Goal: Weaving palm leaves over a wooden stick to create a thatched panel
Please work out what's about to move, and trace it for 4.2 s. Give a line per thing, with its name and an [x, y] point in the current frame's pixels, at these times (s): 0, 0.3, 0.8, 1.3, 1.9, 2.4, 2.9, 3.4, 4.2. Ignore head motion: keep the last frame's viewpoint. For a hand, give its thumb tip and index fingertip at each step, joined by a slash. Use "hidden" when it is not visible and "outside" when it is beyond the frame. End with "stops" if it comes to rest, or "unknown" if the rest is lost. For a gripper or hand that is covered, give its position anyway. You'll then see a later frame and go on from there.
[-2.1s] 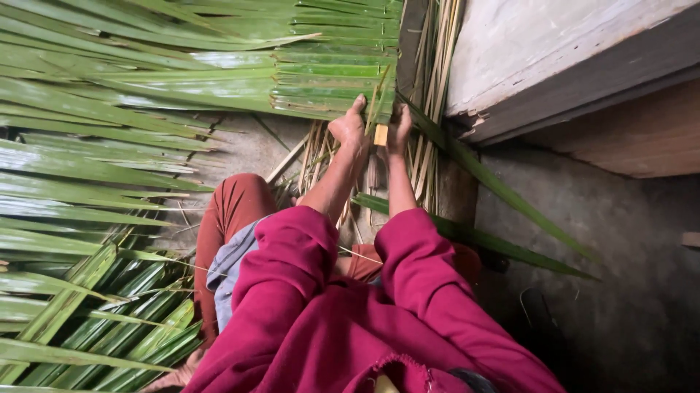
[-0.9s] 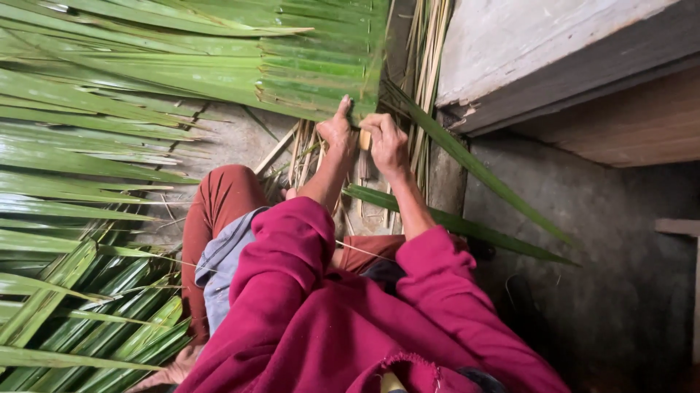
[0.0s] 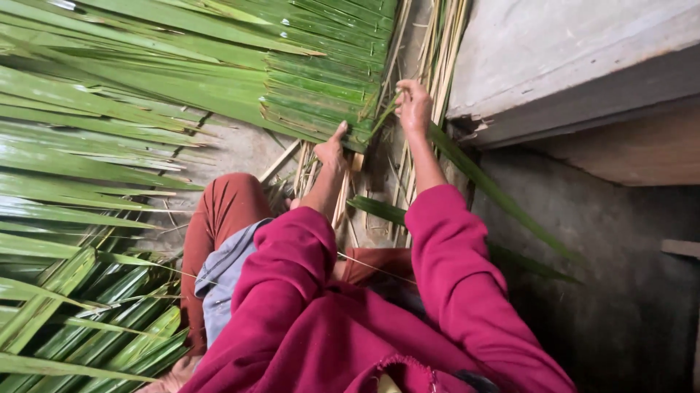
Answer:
thatched palm leaf panel: [273, 74] [274, 68] [273, 62] [275, 62] [289, 64] stops
thin green stitching strip: [384, 117] [380, 97] [373, 93] [370, 96] [373, 91] stops
left hand: [352, 118]/[339, 131] [351, 124]/[337, 133] [354, 121]/[335, 125] [354, 117]/[336, 122] [352, 135]/[341, 134] [352, 134]/[354, 108] [354, 136]/[353, 111] [359, 141]/[357, 109] [354, 138]/[355, 114]
right hand: [409, 90]/[400, 82] [376, 74]/[372, 70] [361, 82]/[360, 77] [364, 86]/[363, 74] [364, 121]/[363, 118] [362, 128]/[360, 125] [356, 135]/[358, 123] [358, 140]/[359, 128] [365, 134]/[363, 133]

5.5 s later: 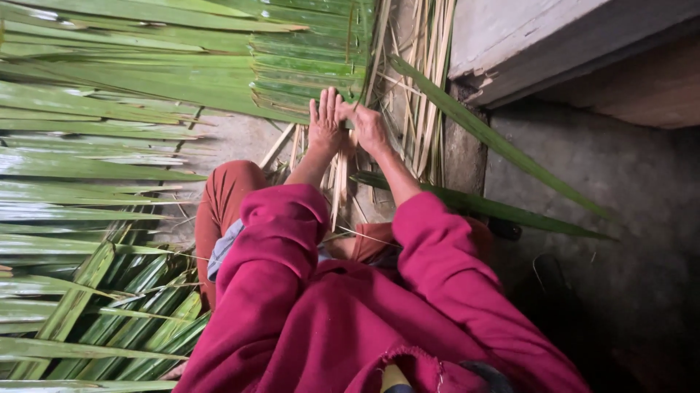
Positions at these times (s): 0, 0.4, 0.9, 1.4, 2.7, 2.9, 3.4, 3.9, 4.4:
long green palm leaf: [494, 142] [494, 142] [494, 142] [494, 142] [498, 157] [492, 160] [483, 169] [462, 163] [436, 144]
dark green palm leaf: [481, 205] [481, 205] [481, 205] [481, 205] [508, 211] [503, 197] [478, 169] [456, 168] [410, 154]
left hand: [345, 128]/[339, 98] [343, 125]/[337, 97] [345, 126]/[338, 97] [335, 125]/[345, 96] [383, 187]/[389, 181] [384, 160]/[392, 153] [386, 141]/[396, 130] [396, 154]/[386, 142] [334, 112]/[335, 115]
right hand: [349, 112]/[341, 114] [357, 107]/[349, 117] [352, 111]/[342, 122] [356, 137]/[366, 133] [450, 127]/[449, 122] [440, 131]/[436, 116] [423, 144]/[424, 119] [395, 148]/[391, 127] [372, 119]/[370, 97]

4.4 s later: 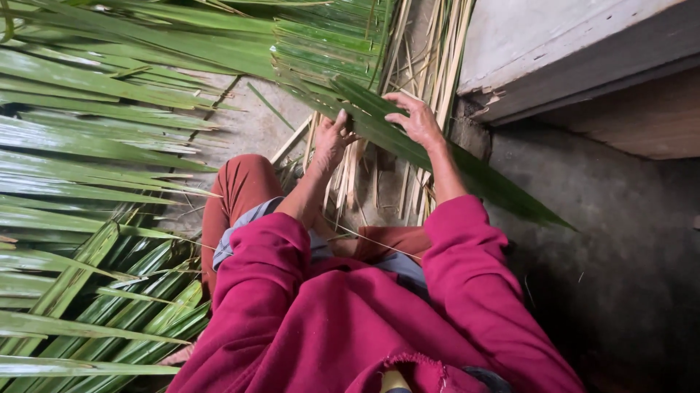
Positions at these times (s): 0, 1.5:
long green palm leaf: [448, 147] [421, 128]
dark green palm leaf: [421, 155] [416, 139]
left hand: [346, 109]/[346, 112] [372, 123]/[372, 125]

